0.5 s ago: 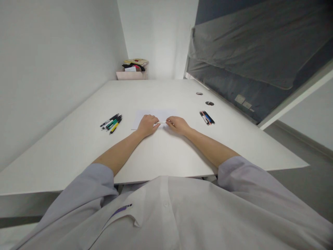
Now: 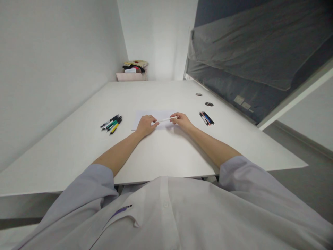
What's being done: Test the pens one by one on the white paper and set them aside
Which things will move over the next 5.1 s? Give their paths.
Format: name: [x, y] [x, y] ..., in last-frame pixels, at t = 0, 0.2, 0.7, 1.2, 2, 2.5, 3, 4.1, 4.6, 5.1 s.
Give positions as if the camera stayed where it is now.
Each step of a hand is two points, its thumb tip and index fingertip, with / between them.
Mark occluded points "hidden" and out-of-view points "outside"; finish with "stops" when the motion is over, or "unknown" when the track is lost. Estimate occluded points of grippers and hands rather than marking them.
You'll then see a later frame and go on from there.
white pen: [164, 120] [166, 119] [166, 118] [171, 120] [179, 117] [178, 117] [179, 117] [168, 118] [168, 119] [162, 125]
right hand: [170, 120]/[170, 118] [171, 116]/[171, 115] [175, 111]/[173, 113] [163, 122]/[163, 122] [172, 119]/[174, 120] [172, 120]/[173, 121] [171, 116]/[174, 119] [176, 105]/[166, 118] [174, 108]/[164, 117] [163, 126]/[169, 129]

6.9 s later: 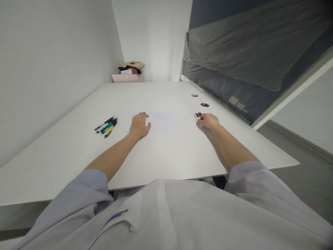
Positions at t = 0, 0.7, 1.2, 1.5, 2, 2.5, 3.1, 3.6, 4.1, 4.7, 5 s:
yellow pen with black grip: [110, 131] [110, 131] [110, 131] [110, 131] [113, 132] [115, 134] [150, 122] [157, 118] [160, 121] stops
left hand: [149, 123]/[149, 117] [149, 124]/[148, 121] [145, 128]/[145, 127] [141, 125]/[140, 124] [117, 124]/[113, 123] [120, 124]/[117, 121] [142, 119]/[140, 118] [150, 116]/[146, 117] [150, 124]/[149, 122] stops
right hand: [200, 121]/[200, 121] [184, 120]/[184, 120] [172, 127]/[171, 125] [172, 127]/[171, 126] [173, 127]/[171, 126] [173, 127]/[171, 126] [170, 124]/[168, 121] [167, 119]/[167, 118] [170, 121]/[171, 120] stops

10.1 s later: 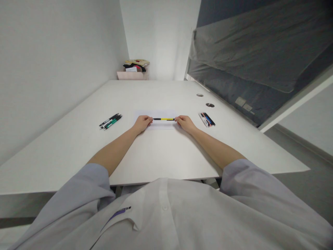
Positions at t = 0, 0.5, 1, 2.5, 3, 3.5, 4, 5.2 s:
left hand: [154, 118]/[152, 122] [154, 117]/[152, 122] [154, 117]/[152, 122] [154, 117]/[152, 122] [154, 119]/[152, 121] [156, 121]/[157, 121] [158, 120]/[157, 124] [158, 124]/[159, 122]
right hand: [175, 118]/[175, 123] [174, 117]/[175, 123] [174, 116]/[175, 123] [174, 116]/[175, 122] [175, 118]/[175, 121] [171, 123]/[167, 121] [170, 123]/[167, 125] [172, 122]/[169, 124]

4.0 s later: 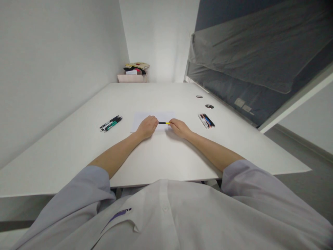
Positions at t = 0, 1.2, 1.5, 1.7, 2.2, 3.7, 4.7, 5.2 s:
left hand: [158, 122]/[157, 125] [158, 126]/[159, 124] [157, 125]/[159, 124] [158, 124]/[159, 124] [158, 126]/[159, 126] [158, 126]/[159, 126] [152, 125]/[153, 126] [155, 126]/[156, 127]
right hand: [170, 124]/[167, 126] [171, 124]/[169, 126] [171, 124]/[168, 126] [171, 124]/[169, 126] [171, 124]/[169, 126] [172, 124]/[170, 126] [178, 122]/[175, 121] [175, 123]/[171, 121]

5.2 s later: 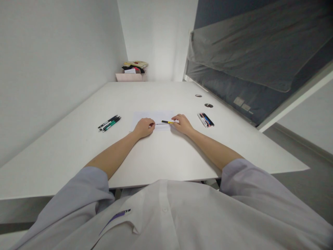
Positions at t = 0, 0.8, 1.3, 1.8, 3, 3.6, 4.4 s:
thin ink refill: [163, 124] [169, 125] stops
left hand: [154, 126]/[155, 127] [156, 127]/[157, 128] [157, 126]/[157, 125] [155, 126]/[156, 126] [151, 127]/[149, 122] [151, 127]/[149, 121] [161, 130]/[164, 125]
right hand: [174, 123]/[170, 120] [167, 125]/[165, 124] [166, 127]/[166, 128] [166, 126]/[166, 128] [172, 127]/[173, 122] [172, 128]/[172, 121] [170, 127]/[166, 123]

